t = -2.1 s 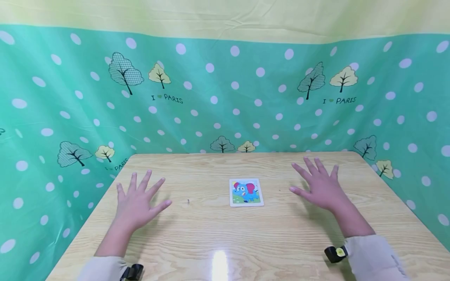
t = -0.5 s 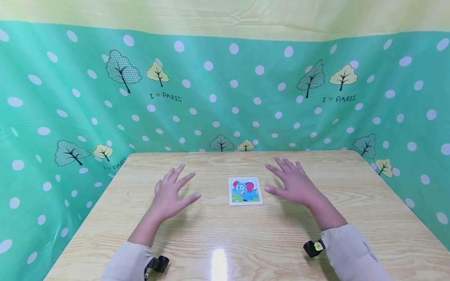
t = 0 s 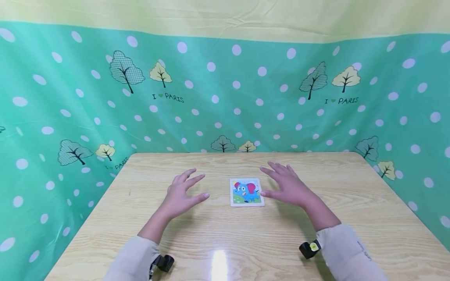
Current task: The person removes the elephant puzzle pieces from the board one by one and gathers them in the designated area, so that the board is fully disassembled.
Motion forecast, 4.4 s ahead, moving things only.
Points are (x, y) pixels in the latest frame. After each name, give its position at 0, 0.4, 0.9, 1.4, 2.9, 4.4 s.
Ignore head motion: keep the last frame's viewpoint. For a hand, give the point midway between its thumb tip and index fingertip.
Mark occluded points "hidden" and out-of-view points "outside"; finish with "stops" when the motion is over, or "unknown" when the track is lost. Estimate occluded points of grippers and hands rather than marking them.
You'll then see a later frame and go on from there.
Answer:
left hand: (203, 185) (212, 188) (220, 187) (227, 186) (232, 185) (232, 186)
right hand: (259, 182) (255, 184) (251, 186) (244, 189) (239, 188) (239, 188)

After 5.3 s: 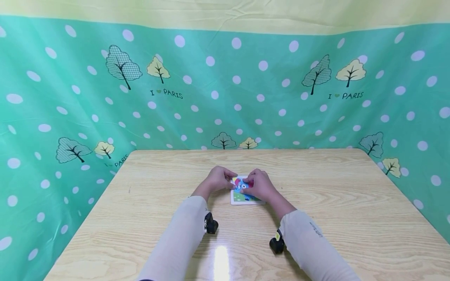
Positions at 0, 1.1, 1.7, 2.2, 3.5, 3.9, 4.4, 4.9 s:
yellow and pink elephant-ear puzzle piece: (236, 180) (230, 179) (219, 181) (208, 181) (207, 173) stops
left hand: (234, 183) (227, 180) (216, 182) (205, 182) (202, 173) (203, 173) (203, 172) (208, 175)

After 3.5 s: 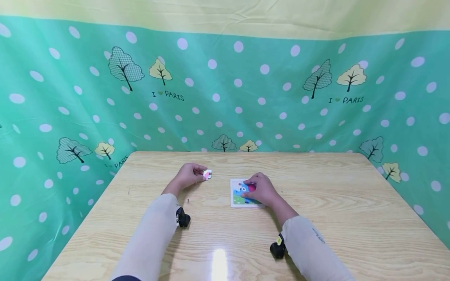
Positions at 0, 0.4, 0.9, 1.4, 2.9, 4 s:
left hand: (203, 175) (203, 175) (204, 174) (209, 177) (232, 191) (233, 194)

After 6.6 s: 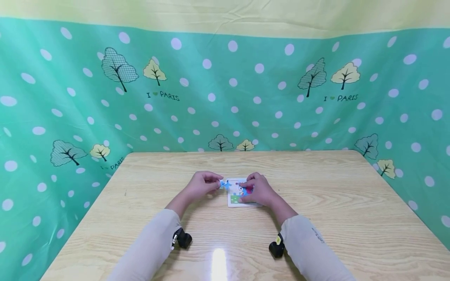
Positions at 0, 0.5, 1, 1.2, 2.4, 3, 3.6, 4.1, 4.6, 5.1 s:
blue elephant-trunk puzzle piece: (225, 185) (215, 179) (202, 175) (199, 174) stops
left hand: (218, 183) (208, 178) (195, 172) (192, 171) (187, 175) (188, 175) (190, 173) (201, 178) (213, 184) (227, 191)

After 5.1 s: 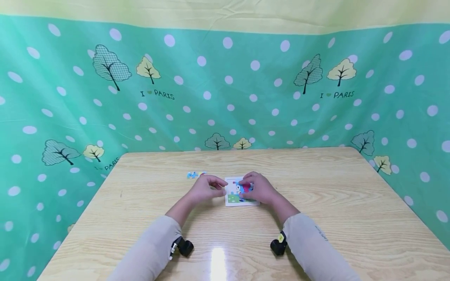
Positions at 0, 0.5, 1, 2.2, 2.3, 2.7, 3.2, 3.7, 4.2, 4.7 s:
green grass puzzle piece: (233, 198) (233, 198) (233, 198) (232, 198) (232, 198) (230, 196) (223, 195) (211, 190) (202, 188) (195, 185)
left hand: (224, 190) (229, 198) (231, 198) (229, 199) (229, 198) (226, 195) (219, 193) (207, 189) (198, 186) (189, 183)

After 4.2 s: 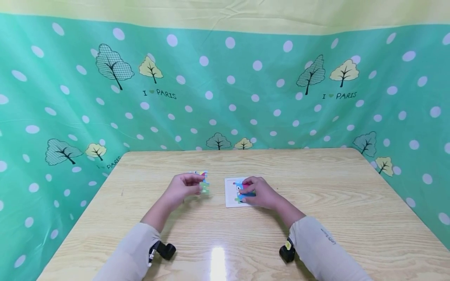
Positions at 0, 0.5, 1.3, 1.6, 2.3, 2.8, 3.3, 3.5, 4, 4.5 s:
green grass puzzle piece: (204, 187) (197, 184) (183, 177) (181, 175) (182, 174) stops
left hand: (200, 185) (191, 182) (176, 176) (174, 176) (176, 176) (177, 175) (177, 174) (177, 174) (178, 171) (181, 171)

